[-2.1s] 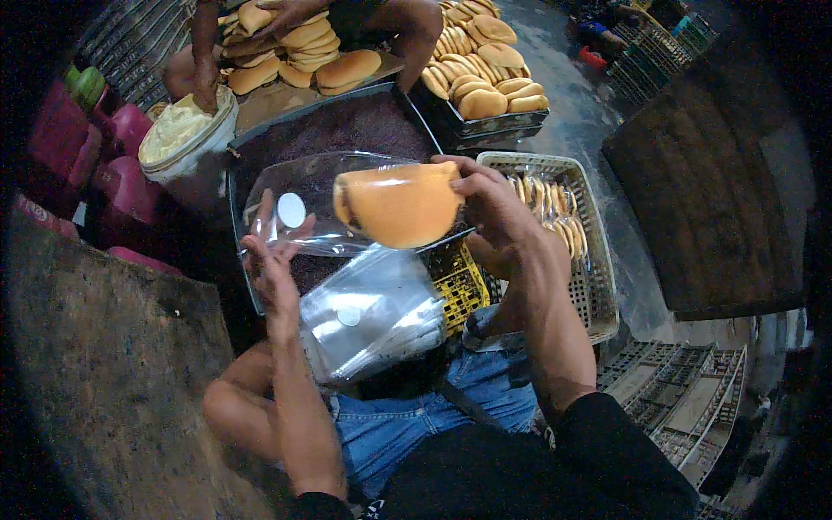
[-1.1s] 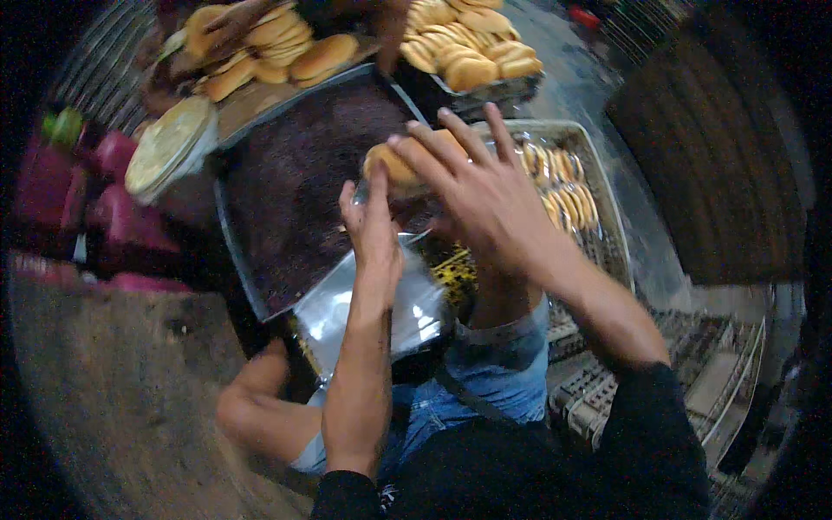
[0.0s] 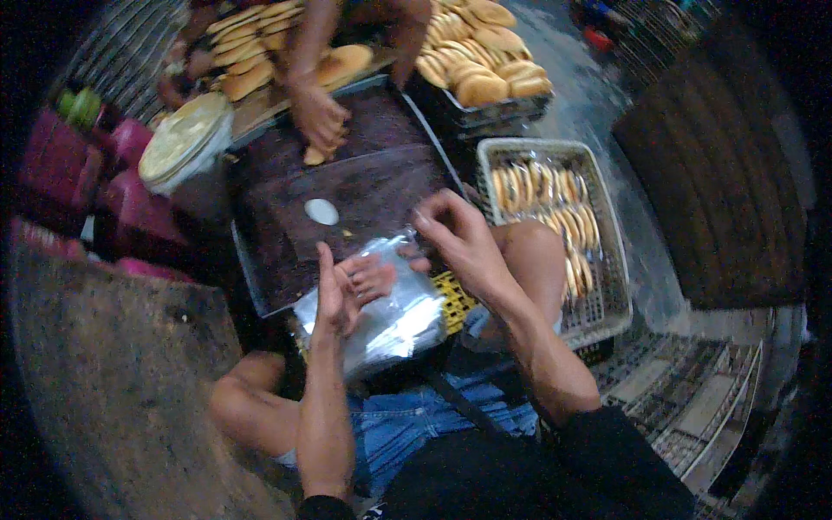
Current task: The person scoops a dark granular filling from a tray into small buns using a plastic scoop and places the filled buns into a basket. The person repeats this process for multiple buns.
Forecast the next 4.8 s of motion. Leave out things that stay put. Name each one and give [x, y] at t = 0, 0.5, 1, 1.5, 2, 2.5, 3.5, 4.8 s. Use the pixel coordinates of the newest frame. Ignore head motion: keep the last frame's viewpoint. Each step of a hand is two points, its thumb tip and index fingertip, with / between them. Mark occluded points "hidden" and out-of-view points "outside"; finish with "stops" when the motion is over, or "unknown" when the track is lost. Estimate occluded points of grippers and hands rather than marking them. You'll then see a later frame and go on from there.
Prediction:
folded filled bun: [321, 147] [321, 147] [393, 190] [395, 198] [302, 217] [413, 130] [605, 264] hidden
clear plastic bag with white sticker: [345, 208] [242, 217] [276, 228] [335, 210] [303, 221] [409, 132] [605, 265] hidden
clear plastic bag with white sticker: hidden hidden hidden hidden hidden hidden [374, 282] [268, 221]
left hand: [320, 245]/[376, 257] [199, 255]/[220, 248] [218, 255]/[243, 238] [249, 236]/[263, 208] [273, 249]/[300, 214] [427, 169]/[429, 156] [392, 304]/[364, 320] [215, 248]/[238, 246]
right hand: [417, 220]/[418, 218] [315, 171]/[352, 133] [411, 200]/[418, 178] [441, 165]/[437, 143] [350, 247]/[344, 217] [449, 211]/[461, 128] [605, 275]/[617, 261] [342, 161]/[372, 132]

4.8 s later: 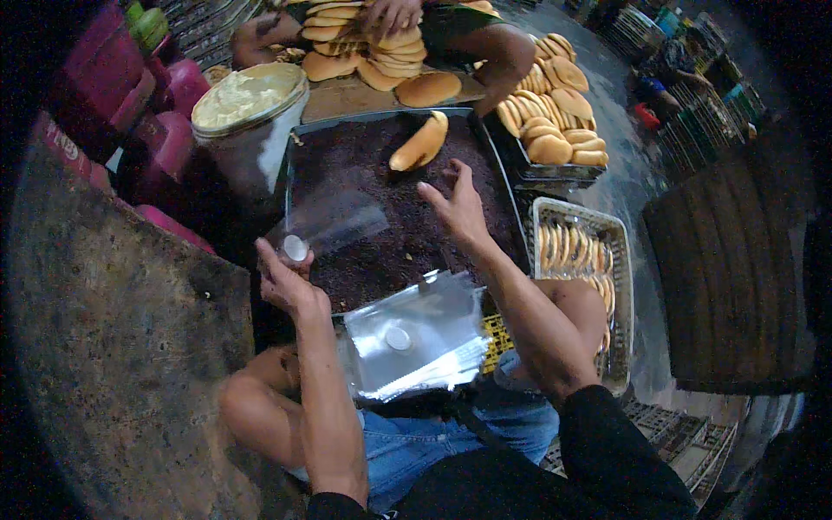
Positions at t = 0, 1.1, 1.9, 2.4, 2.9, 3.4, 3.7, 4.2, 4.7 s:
folded filled bun: [421, 143] [489, 252] [591, 230] hidden hidden hidden hidden hidden hidden
clear plastic bag with white sticker: [325, 224] [411, 244] [587, 231] hidden hidden hidden hidden hidden hidden
clear plastic bag with white sticker: hidden hidden hidden [421, 312] [454, 257] [413, 242] [352, 209] [296, 215] [281, 222]
left hand: [261, 237]/[283, 240] [315, 233]/[330, 217] [540, 231]/[519, 237] [438, 326]/[414, 343] [376, 254]/[398, 258] [324, 222]/[339, 232] [281, 237]/[313, 232] [243, 277]/[256, 258] [231, 291]/[250, 266]
right hand: [419, 184]/[449, 163] [537, 235]/[526, 208] [583, 257]/[602, 232] [573, 238]/[578, 225] [503, 299]/[501, 290] [493, 271]/[492, 257] [470, 245]/[480, 225] [444, 183]/[504, 175] [416, 173]/[435, 148]

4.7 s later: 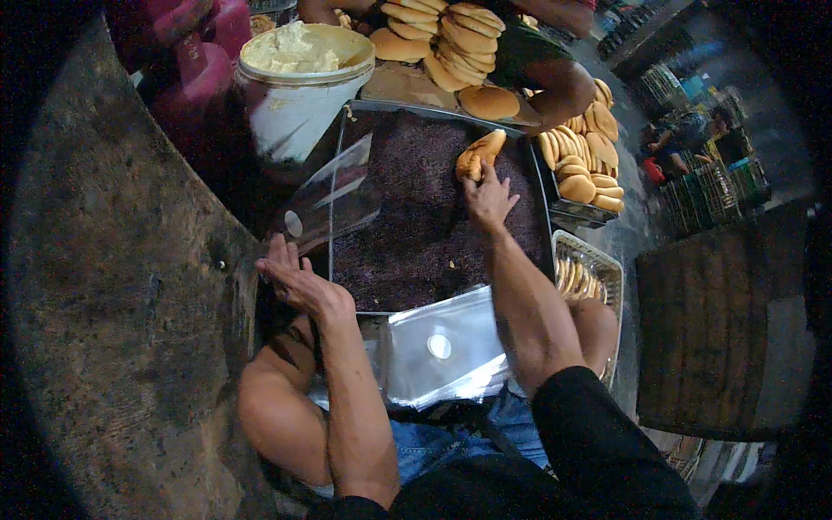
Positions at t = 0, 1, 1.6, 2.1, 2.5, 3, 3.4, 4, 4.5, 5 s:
folded filled bun: [480, 155] [580, 309] [579, 311] [525, 276] [573, 243] [549, 409] [529, 380] hidden hidden hidden
clear plastic bag with white sticker: [328, 198] [433, 244] [523, 282] [529, 274] [577, 249] [550, 408] [530, 380] hidden hidden hidden
folded filled bun: hidden hidden hidden hidden hidden hidden hidden [486, 153] [486, 153] [516, 254]
clear plastic bag with white sticker: hidden hidden hidden hidden hidden hidden [453, 314] [482, 233] [372, 192] [371, 221]
left hand: [255, 264]/[275, 238] [333, 214]/[354, 201] [350, 231]/[380, 204] [475, 272]/[447, 235] [518, 238]/[495, 223] [449, 350]/[413, 351] [464, 333]/[435, 342] [450, 243]/[465, 287] [296, 197]/[307, 207] [280, 230]/[296, 211]
right hand: [464, 181]/[485, 161] [615, 304]/[584, 258] [619, 312]/[583, 262] [556, 279]/[558, 246] [551, 305]/[589, 250] [551, 394]/[565, 402] [546, 372]/[525, 379] [544, 272]/[539, 266] [443, 173]/[494, 166] [524, 254]/[526, 243]

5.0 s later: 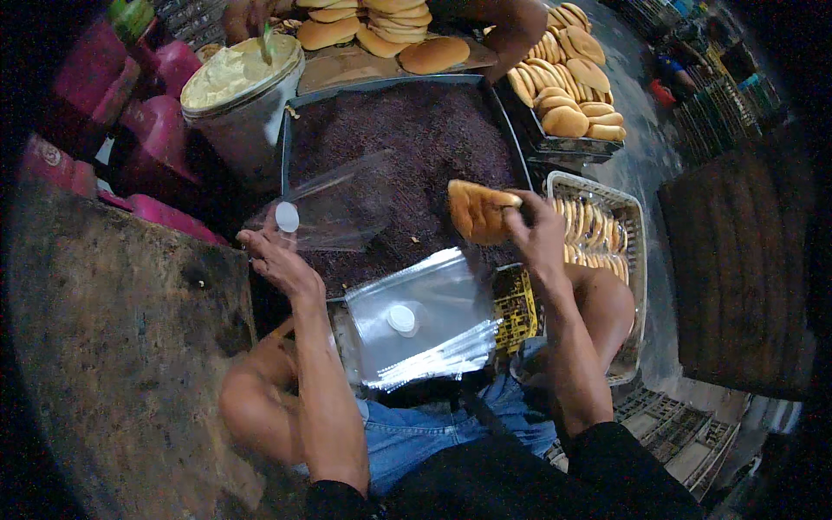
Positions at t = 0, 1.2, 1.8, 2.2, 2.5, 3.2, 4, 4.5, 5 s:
folded filled bun: [481, 212] [437, 234] [575, 371] hidden hidden hidden hidden hidden hidden
clear plastic bag with white sticker: [325, 208] [426, 229] [568, 371] hidden hidden hidden hidden hidden hidden
folded filled bun: hidden hidden hidden [426, 121] [426, 121] [435, 120] [496, 219] [492, 219] [393, 209]
clear plastic bag with white sticker: hidden hidden [430, 281] [437, 232] [459, 242] [319, 205] [435, 213] [426, 214] [394, 211]
left hand: [235, 240]/[258, 216] [381, 233]/[383, 219] [447, 308]/[417, 311] [460, 257]/[432, 267] [391, 229]/[414, 236] [253, 221]/[276, 202] [330, 205]/[350, 203] [312, 218]/[334, 198] [334, 229]/[368, 201]
right hand: [499, 209]/[502, 196] [457, 286]/[470, 211] [595, 351]/[617, 362] [470, 259]/[478, 230] [515, 269]/[511, 271] [442, 138]/[461, 138] [553, 212]/[547, 182] [558, 205]/[553, 180] [441, 266]/[453, 244]

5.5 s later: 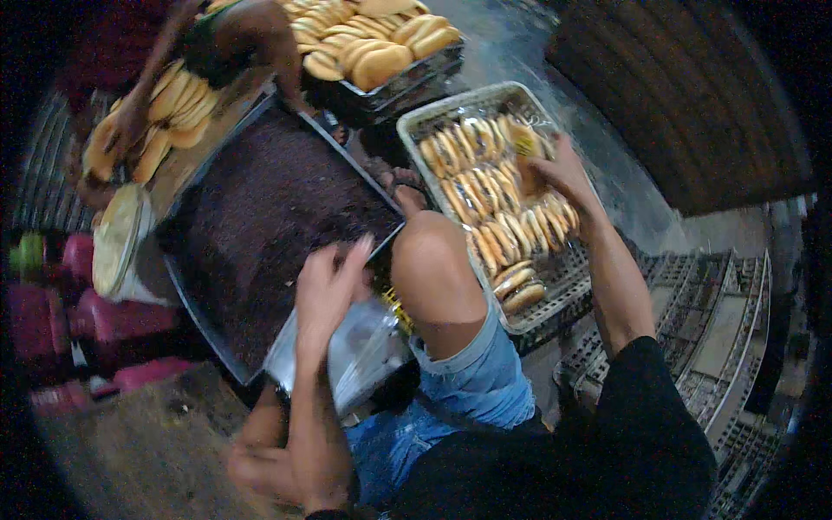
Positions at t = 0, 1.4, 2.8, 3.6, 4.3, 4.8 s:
folded filled bun: hidden [180, 218] [250, 291] [597, 253] [573, 266] hidden
clear plastic bag with white sticker: hidden [260, 305] [259, 280] [598, 259] [573, 266] hidden
empty white plastic basket: hidden hidden hidden [707, 360] [720, 308] [568, 165]
clear plastic bag with white sticker: hidden hidden hidden hidden [324, 310] [264, 338]
left hand: [370, 242]/[360, 266] [204, 326]/[225, 321] [220, 319]/[227, 284] [337, 288]/[335, 313] [340, 326]/[330, 342] [273, 347]/[282, 376]
right hand: [529, 160]/[554, 135] [287, 279]/[292, 279] [269, 270]/[267, 236] [594, 225]/[625, 231] [743, 291]/[751, 298] [542, 171]/[556, 169]

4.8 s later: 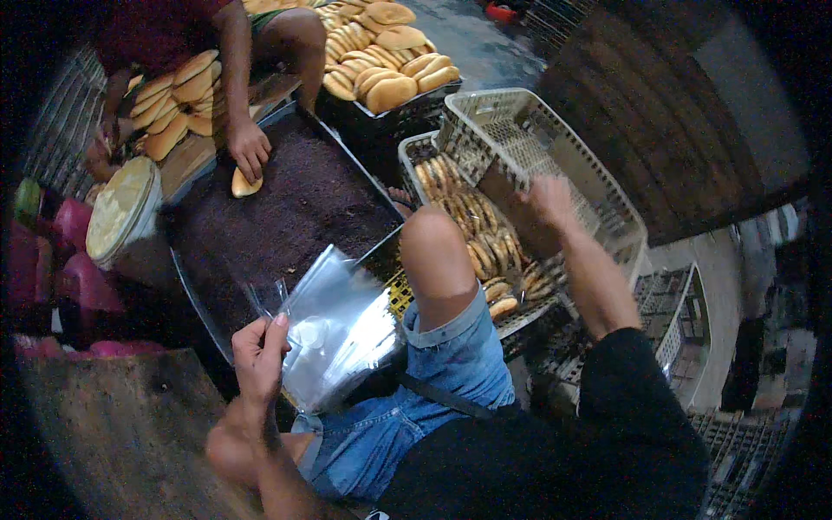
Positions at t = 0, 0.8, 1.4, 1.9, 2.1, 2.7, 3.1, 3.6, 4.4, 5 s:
empty white plastic basket: [546, 188] [511, 202] [511, 202] [511, 202] [511, 202] [511, 202] [511, 202] [511, 202] [507, 212] [516, 210]
folded filled bun: [247, 178] [247, 178] [241, 162] [261, 219] [273, 221] [231, 253] [377, 129] [433, 158] [417, 159] [417, 159]
clear plastic bag with white sticker: [273, 305] [279, 199] [188, 274] [206, 275] [206, 285] [235, 253] [377, 135] [434, 160] [417, 159] [417, 159]
clear plastic bag with white sticker: hidden hidden hidden hidden hidden hidden hidden [314, 318] [282, 305] [294, 291]
left hand: [281, 315]/[283, 346] [324, 254]/[329, 272] [165, 324]/[186, 311] [174, 327]/[191, 307] [167, 335]/[181, 315] [221, 275]/[239, 254] [383, 146]/[345, 160] [349, 320]/[325, 327] [319, 300]/[318, 326] [336, 298]/[328, 320]
right hand: [523, 194]/[535, 194] [349, 216]/[349, 212] [238, 177]/[281, 147] [315, 217]/[303, 199] [326, 196]/[324, 173] [287, 267]/[286, 238] [414, 177]/[412, 128] [420, 180]/[433, 163] [422, 202]/[440, 174] [440, 203]/[449, 182]

